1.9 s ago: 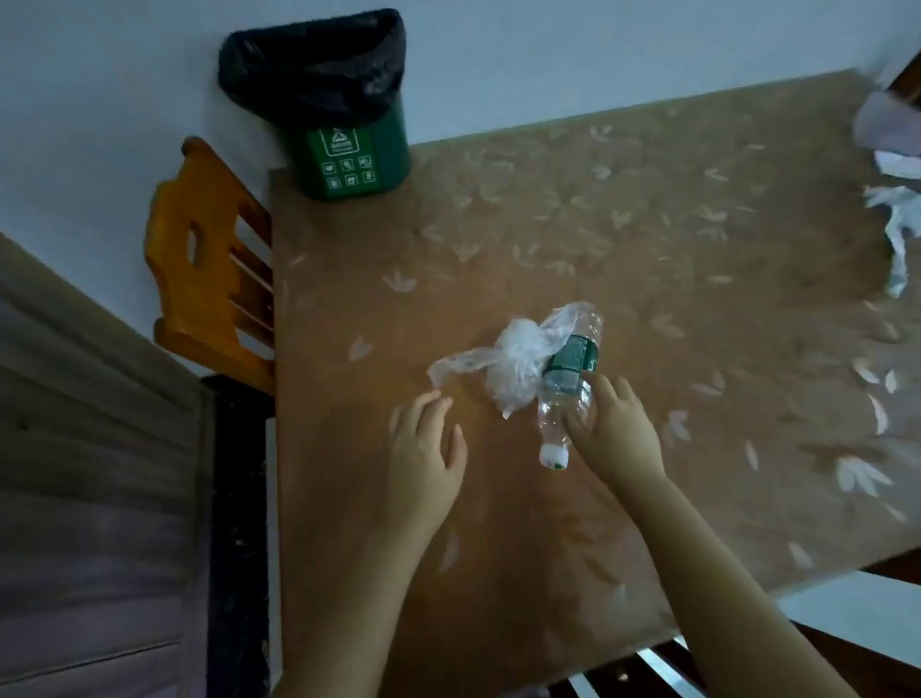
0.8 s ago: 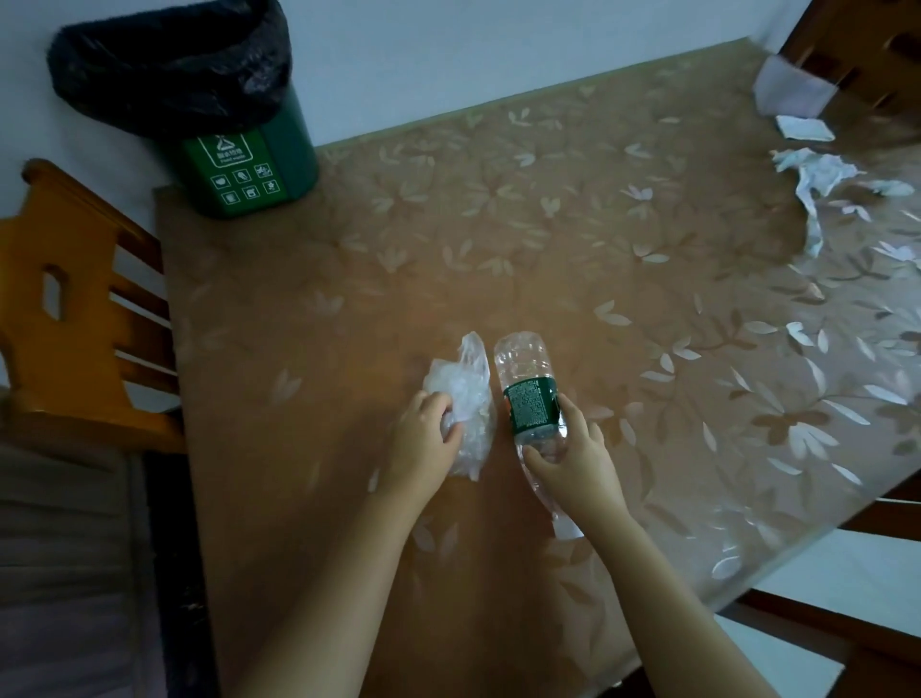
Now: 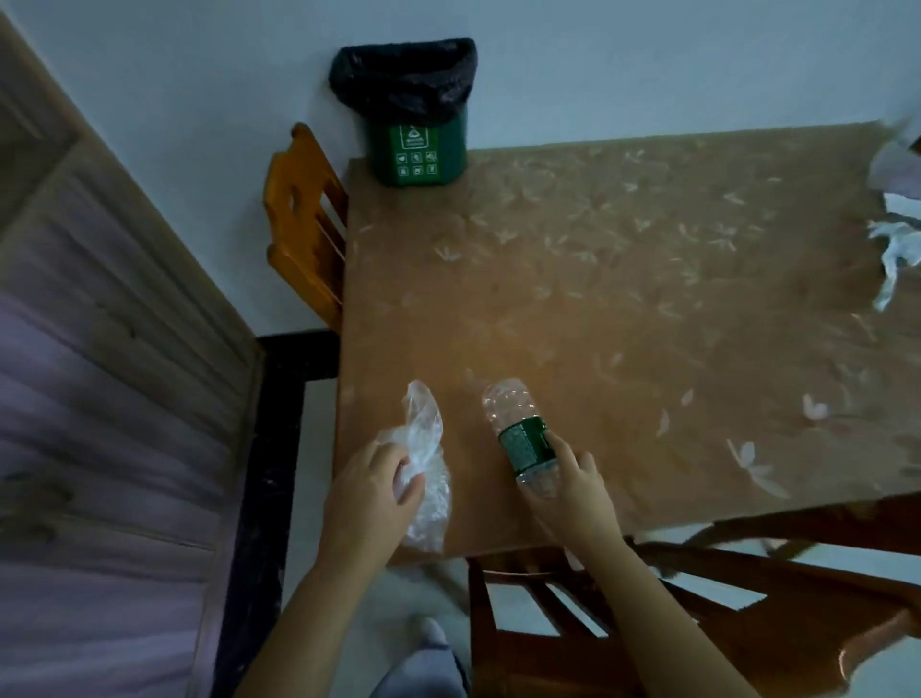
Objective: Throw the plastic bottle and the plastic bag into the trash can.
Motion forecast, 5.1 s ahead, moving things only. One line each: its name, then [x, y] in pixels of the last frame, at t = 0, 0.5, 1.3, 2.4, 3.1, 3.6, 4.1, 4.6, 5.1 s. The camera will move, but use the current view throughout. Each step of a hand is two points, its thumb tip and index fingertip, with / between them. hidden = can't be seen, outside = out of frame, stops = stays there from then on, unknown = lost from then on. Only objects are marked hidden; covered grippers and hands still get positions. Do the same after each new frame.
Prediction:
clear plastic bottle with green label: [525, 446] [367, 473] [161, 296] [293, 27] outside [327, 10] hidden hidden hidden
crumpled clear plastic bag: [422, 468] [254, 551] [114, 377] [279, 84] [326, 63] [335, 57] [391, 43] [412, 99] [412, 99]
left hand: [419, 480]/[408, 472] [245, 563]/[218, 577] [87, 380]/[68, 379] [254, 57]/[246, 46] [301, 26]/[295, 16] [308, 14]/[302, 4] outside [369, 53]/[375, 46] [308, 124]/[329, 133]
right hand: [519, 478]/[550, 425] [379, 517]/[399, 446] [189, 345]/[214, 290] [325, 94]/[348, 54] [396, 31]/[428, 34] [391, 24]/[423, 33] [388, 73]/[408, 68] [386, 84]/[401, 77] [317, 172]/[333, 169]

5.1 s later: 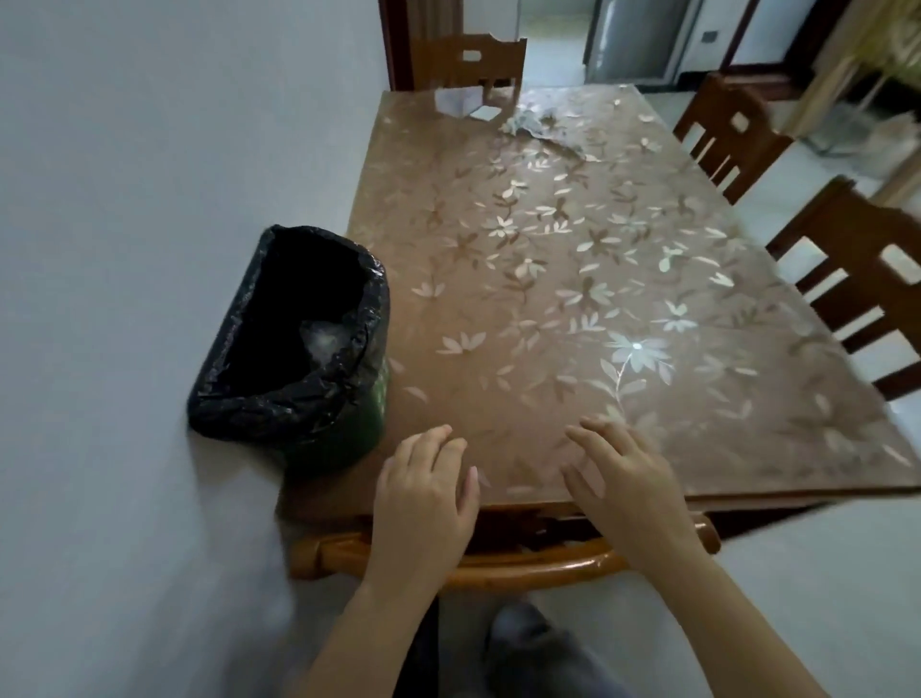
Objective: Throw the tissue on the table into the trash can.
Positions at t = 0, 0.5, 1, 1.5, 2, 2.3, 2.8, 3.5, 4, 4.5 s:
left hand: [472, 469]/[462, 448] [689, 514]/[690, 481] outside outside outside outside outside [822, 43]/[808, 47] [736, 18]/[720, 29] [651, 48]/[644, 47]
right hand: [563, 466]/[570, 433] [834, 535]/[839, 506] outside outside outside outside outside [833, 47]/[824, 45] [744, 23]/[730, 30] [651, 30]/[637, 41]

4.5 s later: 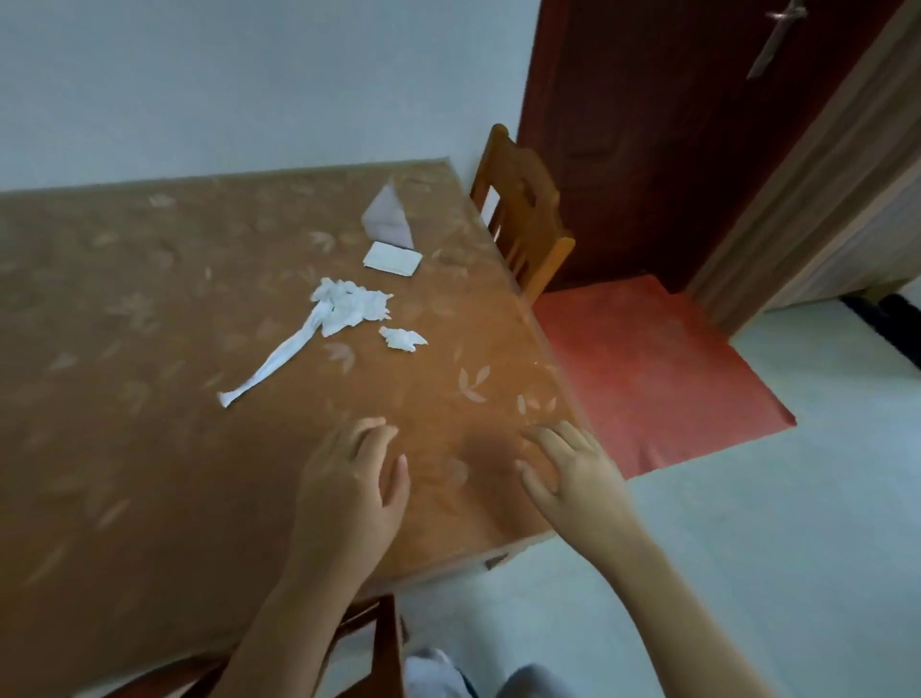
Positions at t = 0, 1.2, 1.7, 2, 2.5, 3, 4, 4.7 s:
small crumpled white tissue: [403, 338] [418, 336] [442, 301] [441, 315] [440, 347] [366, 484] outside hidden
large crumpled white tissue: [360, 307] [360, 307] [367, 308] [381, 327] [417, 384] [344, 563] hidden hidden
left hand: [394, 461]/[388, 438] [367, 344]/[356, 346] [361, 338]/[354, 329] [374, 363]/[374, 354] [392, 405]/[395, 399] [304, 624]/[305, 610] unknown
right hand: [520, 459]/[524, 441] [422, 337]/[424, 337] [444, 302]/[443, 299] [443, 316]/[443, 313] [447, 352]/[447, 348] [377, 505]/[376, 486] outside unknown

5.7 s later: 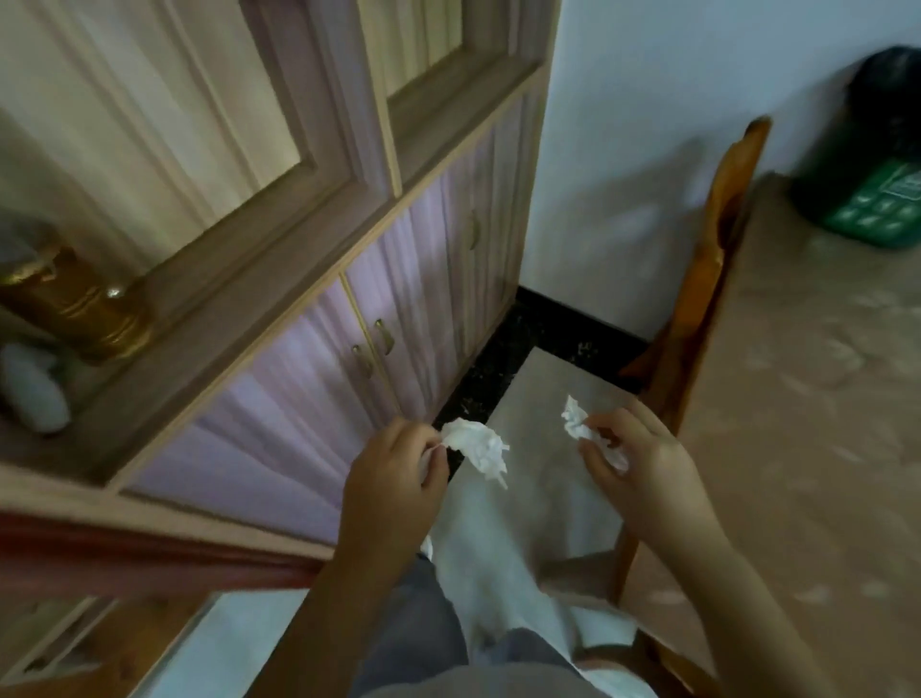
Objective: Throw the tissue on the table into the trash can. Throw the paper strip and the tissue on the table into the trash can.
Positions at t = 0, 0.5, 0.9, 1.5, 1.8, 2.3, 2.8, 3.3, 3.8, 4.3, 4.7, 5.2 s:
small crumpled white tissue: [581, 423] [581, 240] [742, 175] outside outside hidden hidden hidden hidden hidden hidden hidden
large crumpled white tissue: [478, 446] [510, 224] [655, 138] [819, 43] outside outside outside outside hidden hidden hidden hidden
left hand: [438, 445]/[435, 454] [492, 216]/[490, 228] [639, 125]/[630, 142] [803, 35]/[795, 40] outside outside outside [892, 153]/[903, 176] [790, 300]/[800, 327] [579, 527]/[586, 567] outside outside
right hand: [585, 446]/[588, 428] [579, 254]/[586, 241] [735, 184]/[745, 179] outside outside outside outside [862, 223]/[896, 233] [708, 373]/[739, 400] [451, 561]/[444, 604] outside outside

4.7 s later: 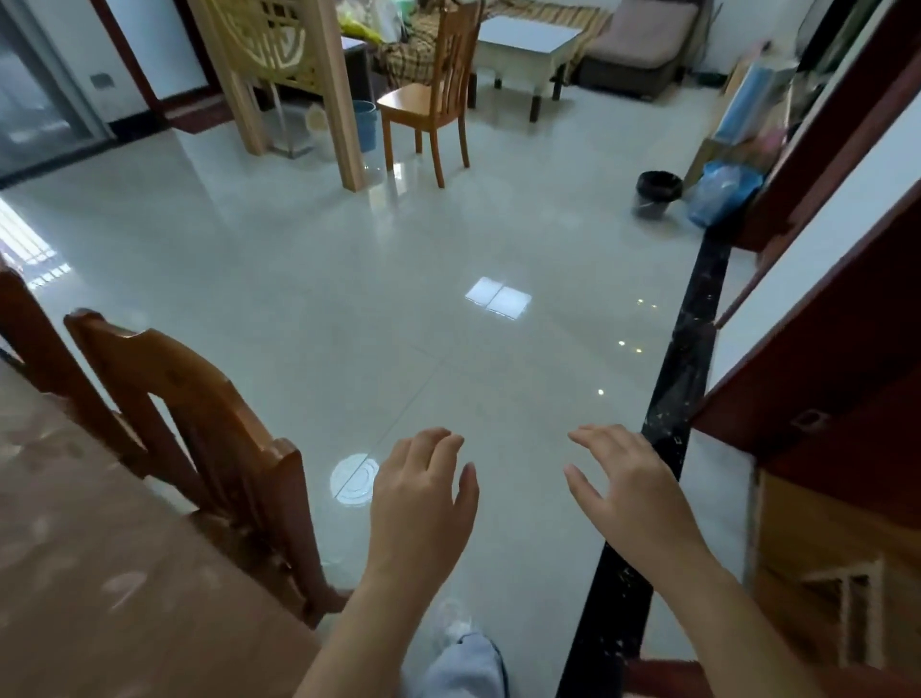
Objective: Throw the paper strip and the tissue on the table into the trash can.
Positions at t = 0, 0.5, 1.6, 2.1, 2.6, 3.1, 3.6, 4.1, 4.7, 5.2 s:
left hand: [465, 461]/[456, 447] [410, 293]/[403, 292] [234, 154]/[227, 168] [119, 130]/[111, 138] outside outside outside outside outside outside
right hand: [571, 472]/[573, 438] [486, 293]/[485, 283] [285, 154]/[275, 144] [162, 123]/[153, 117] [28, 94]/[14, 91] outside outside outside outside outside

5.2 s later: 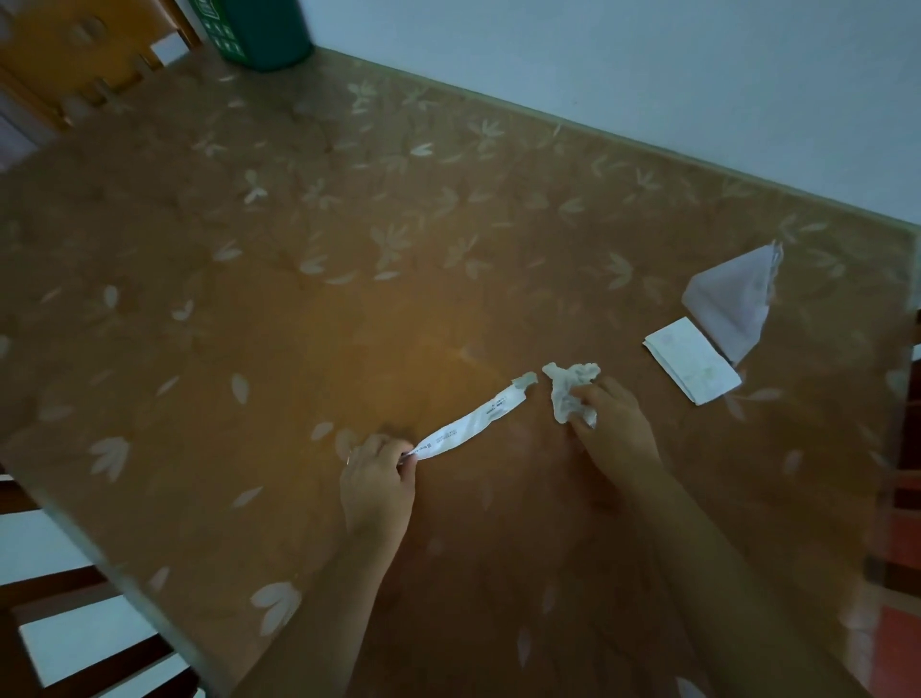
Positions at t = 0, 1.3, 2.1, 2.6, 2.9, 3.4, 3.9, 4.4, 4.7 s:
long white paper strip: [465, 427] outside outside outside outside outside outside outside outside
ragged crumpled white tissue: [571, 391] outside outside outside outside outside outside outside outside
left hand: [409, 462]/[411, 456] outside outside outside outside outside outside outside outside
right hand: [573, 408]/[569, 387] outside outside outside outside outside outside outside outside

